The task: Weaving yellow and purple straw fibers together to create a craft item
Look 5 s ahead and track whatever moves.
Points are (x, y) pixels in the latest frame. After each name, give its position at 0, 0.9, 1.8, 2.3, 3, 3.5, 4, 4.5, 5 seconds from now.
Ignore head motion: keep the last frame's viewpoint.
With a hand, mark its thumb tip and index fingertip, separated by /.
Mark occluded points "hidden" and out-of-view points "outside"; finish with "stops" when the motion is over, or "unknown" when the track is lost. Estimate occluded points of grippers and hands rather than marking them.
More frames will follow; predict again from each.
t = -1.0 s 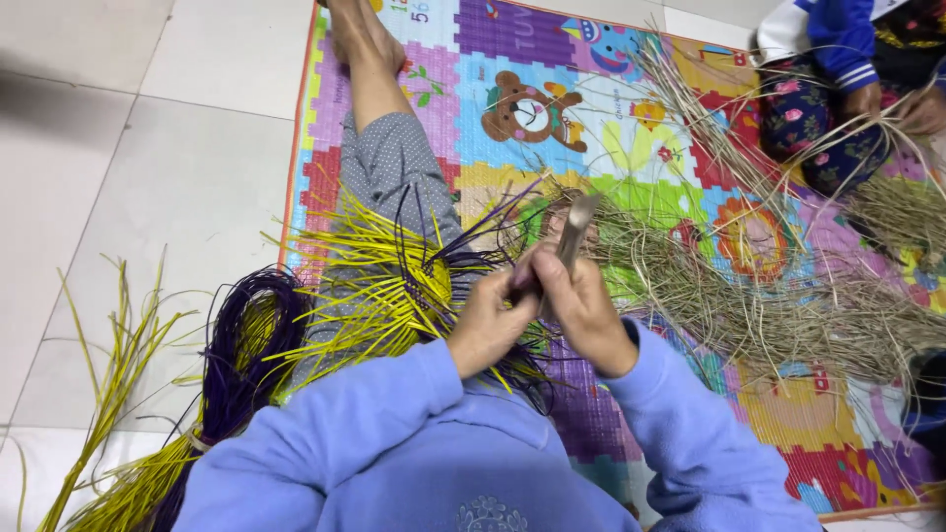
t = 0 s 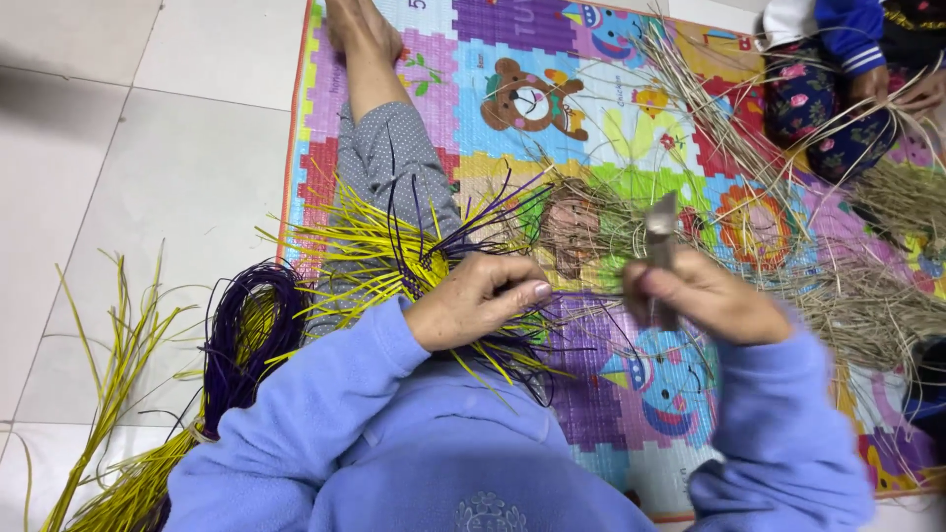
small metal knife: (661, 259) (541, 229) (707, 257) (736, 251) (651, 258) (764, 225) hidden hidden (667, 331)
single purple straw strand: (585, 294) (525, 285) (399, 247) (599, 275) (577, 281) (557, 266) (431, 247) (142, 15) (585, 310)
left hand: (534, 292)/(540, 298) (521, 295)/(523, 303) (188, 218)/(204, 215) (549, 278)/(554, 287) (557, 303)/(558, 309) (441, 255)/(451, 263) (259, 194)/(278, 205) (57, 177)/(54, 185) (560, 326)/(564, 318)
right hand: (653, 267)/(644, 314) (530, 236)/(546, 272) (699, 248)/(690, 287) (740, 237)/(679, 228) (628, 235)/(613, 262) (759, 215)/(725, 236) (803, 319)/(778, 349) (896, 321)/(866, 329) (635, 305)/(606, 300)

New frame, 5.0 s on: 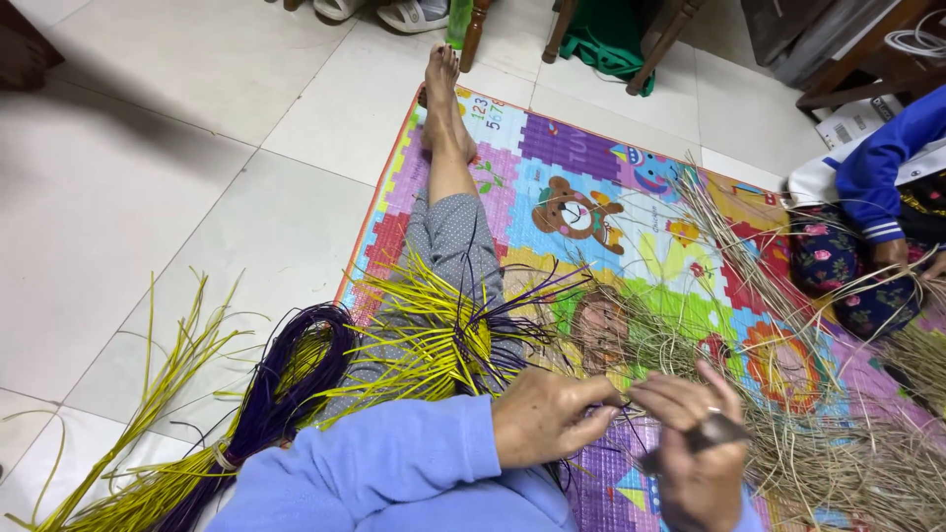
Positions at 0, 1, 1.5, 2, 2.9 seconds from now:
small metal knife: (701, 439) (766, 461) (786, 468) (662, 457) (654, 431)
single purple straw strand: (625, 405) (480, 323) (489, 328) (626, 352) (375, 217)
left hand: (603, 412)/(608, 405) (370, 278)/(378, 288) (433, 303)/(437, 300) (592, 397)/(593, 416) (338, 187)/(347, 202)
right hand: (670, 408)/(643, 402) (713, 420)/(695, 464) (775, 457)/(743, 480) (630, 432)/(596, 389) (693, 413)/(681, 446)

